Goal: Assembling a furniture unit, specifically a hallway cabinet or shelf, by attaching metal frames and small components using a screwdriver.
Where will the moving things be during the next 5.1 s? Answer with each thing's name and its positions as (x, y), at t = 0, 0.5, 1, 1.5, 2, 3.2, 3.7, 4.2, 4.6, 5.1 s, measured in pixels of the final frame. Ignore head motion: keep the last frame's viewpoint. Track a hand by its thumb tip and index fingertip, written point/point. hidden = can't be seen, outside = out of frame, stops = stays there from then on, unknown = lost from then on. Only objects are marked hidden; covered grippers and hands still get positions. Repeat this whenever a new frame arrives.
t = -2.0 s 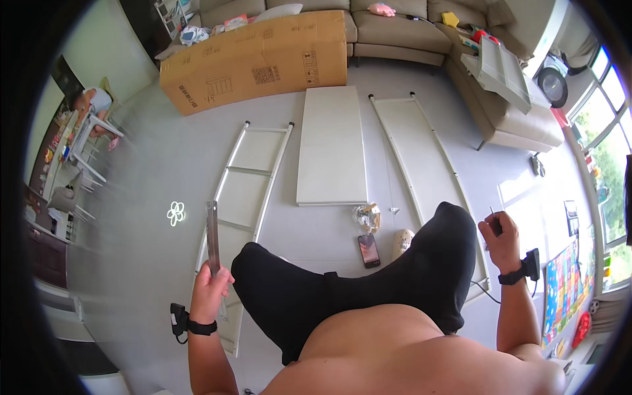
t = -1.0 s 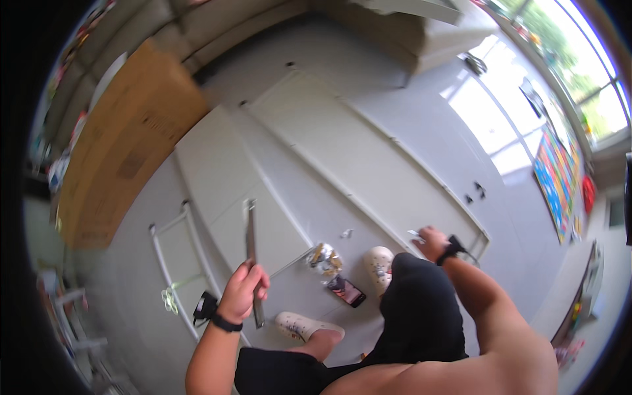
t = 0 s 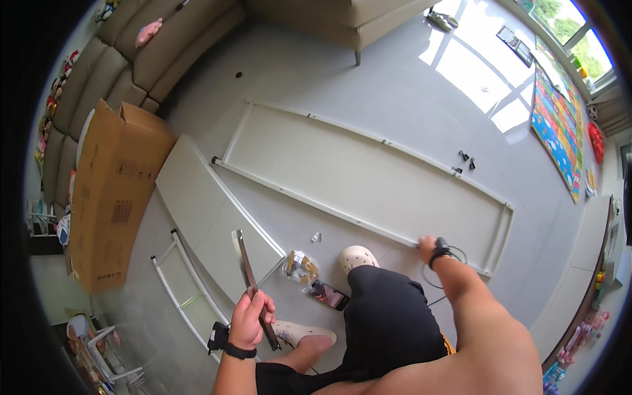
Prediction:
long white metal-framed side panel: (365, 183) (396, 190) (396, 190) (375, 189) (382, 199) stops
small black-handled screwdriver: (436, 239) (447, 243) (401, 235) (340, 224) (366, 211) (367, 215) (517, 269) (550, 298) (464, 246) (457, 236)
bunch of flat metal crossbars: (255, 293) (282, 278) (299, 255) (310, 239) (346, 236) (337, 226) (311, 236) (284, 257) (273, 297) (351, 333)
flat metal crossbar: hidden hidden hidden hidden hidden (354, 218) (514, 269) (548, 299) (457, 247) (450, 238)
left hand: (260, 287)/(266, 294) (287, 273)/(292, 281) (304, 252)/(309, 258) (313, 237)/(321, 236) (350, 236)/(354, 236) (350, 223)/(346, 223) (311, 239)/(310, 241) (287, 251)/(289, 254) (277, 316)/(281, 318) (354, 352)/(356, 349)
right hand: (430, 242)/(429, 241) (436, 245)/(439, 238) (384, 230)/(382, 227) (335, 229)/(339, 221) (349, 218)/(357, 221) (349, 222)/(355, 221) (526, 271)/(526, 276) (531, 277)/(530, 281) (458, 241)/(455, 244) (451, 234)/(450, 235)

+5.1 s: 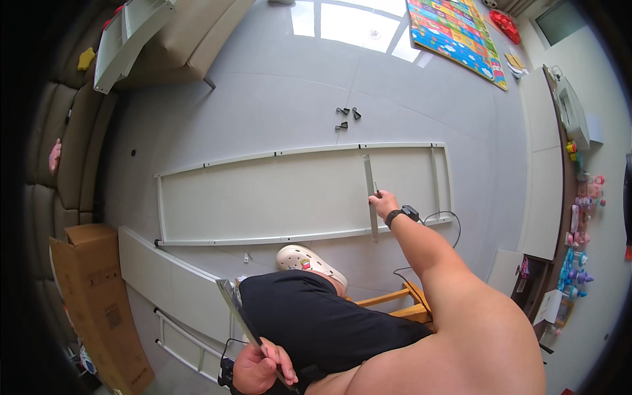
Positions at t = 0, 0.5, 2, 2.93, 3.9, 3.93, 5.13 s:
bunch of flat metal crossbars: (258, 344) (264, 343) (271, 338) stops
left hand: (266, 359)/(272, 356) (278, 351)/(282, 349) (282, 351)/(286, 350) (282, 350)/(289, 351) (289, 352)/(292, 352) stops

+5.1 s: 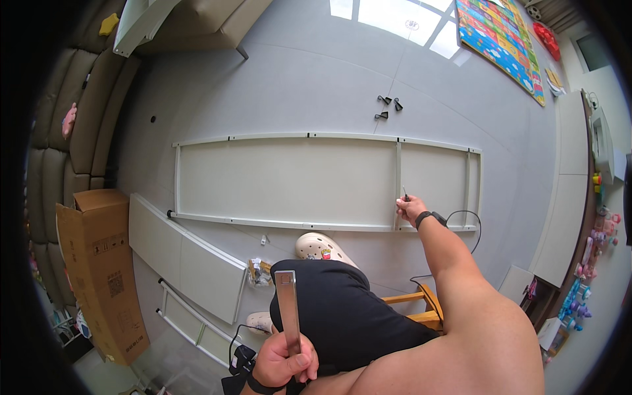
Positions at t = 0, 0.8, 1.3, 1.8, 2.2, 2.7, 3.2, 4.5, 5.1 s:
small black-handled screwdriver: (406, 196) (406, 196) (404, 193) (405, 195) (404, 194) (403, 193) (404, 194) (396, 175) (395, 178)
right hand: (396, 197)/(398, 198) (396, 197)/(398, 198) (395, 194)/(396, 195) (395, 194)/(396, 196) (395, 194)/(396, 196) (393, 196)/(396, 196) (395, 199)/(398, 199) (390, 181)/(397, 181) (393, 181)/(397, 179)

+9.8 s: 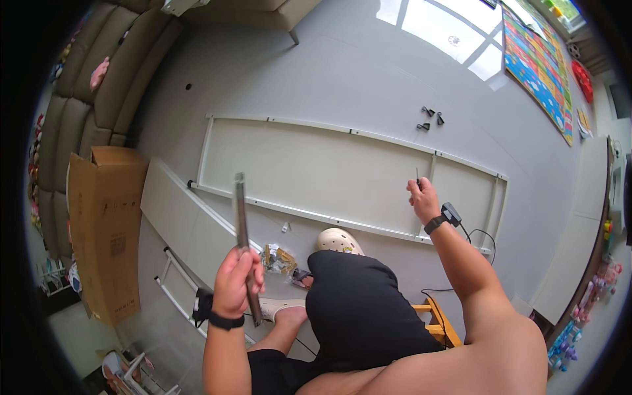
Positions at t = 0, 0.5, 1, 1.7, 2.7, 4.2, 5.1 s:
small black-handled screwdriver: (418, 180) (351, 201) (347, 207) (358, 200) (370, 201) (367, 181) (363, 180)
bunch of flat metal crossbars: (244, 252) (333, 215) (326, 221) (314, 232) (284, 221) hidden hidden
flat metal crossbar: hidden hidden (333, 214) (332, 217) (356, 194) (356, 174) (354, 174)
left hand: (256, 243)/(266, 249) (336, 217)/(339, 217) (327, 217)/(333, 220) (321, 233)/(320, 230) (300, 215)/(295, 217) (204, 386)/(215, 392) (208, 387)/(215, 392)
right hand: (406, 180)/(408, 189) (334, 210)/(339, 211) (333, 210)/(338, 213) (342, 204)/(348, 199) (354, 202)/(359, 202) (351, 182)/(356, 182) (350, 182)/(355, 182)

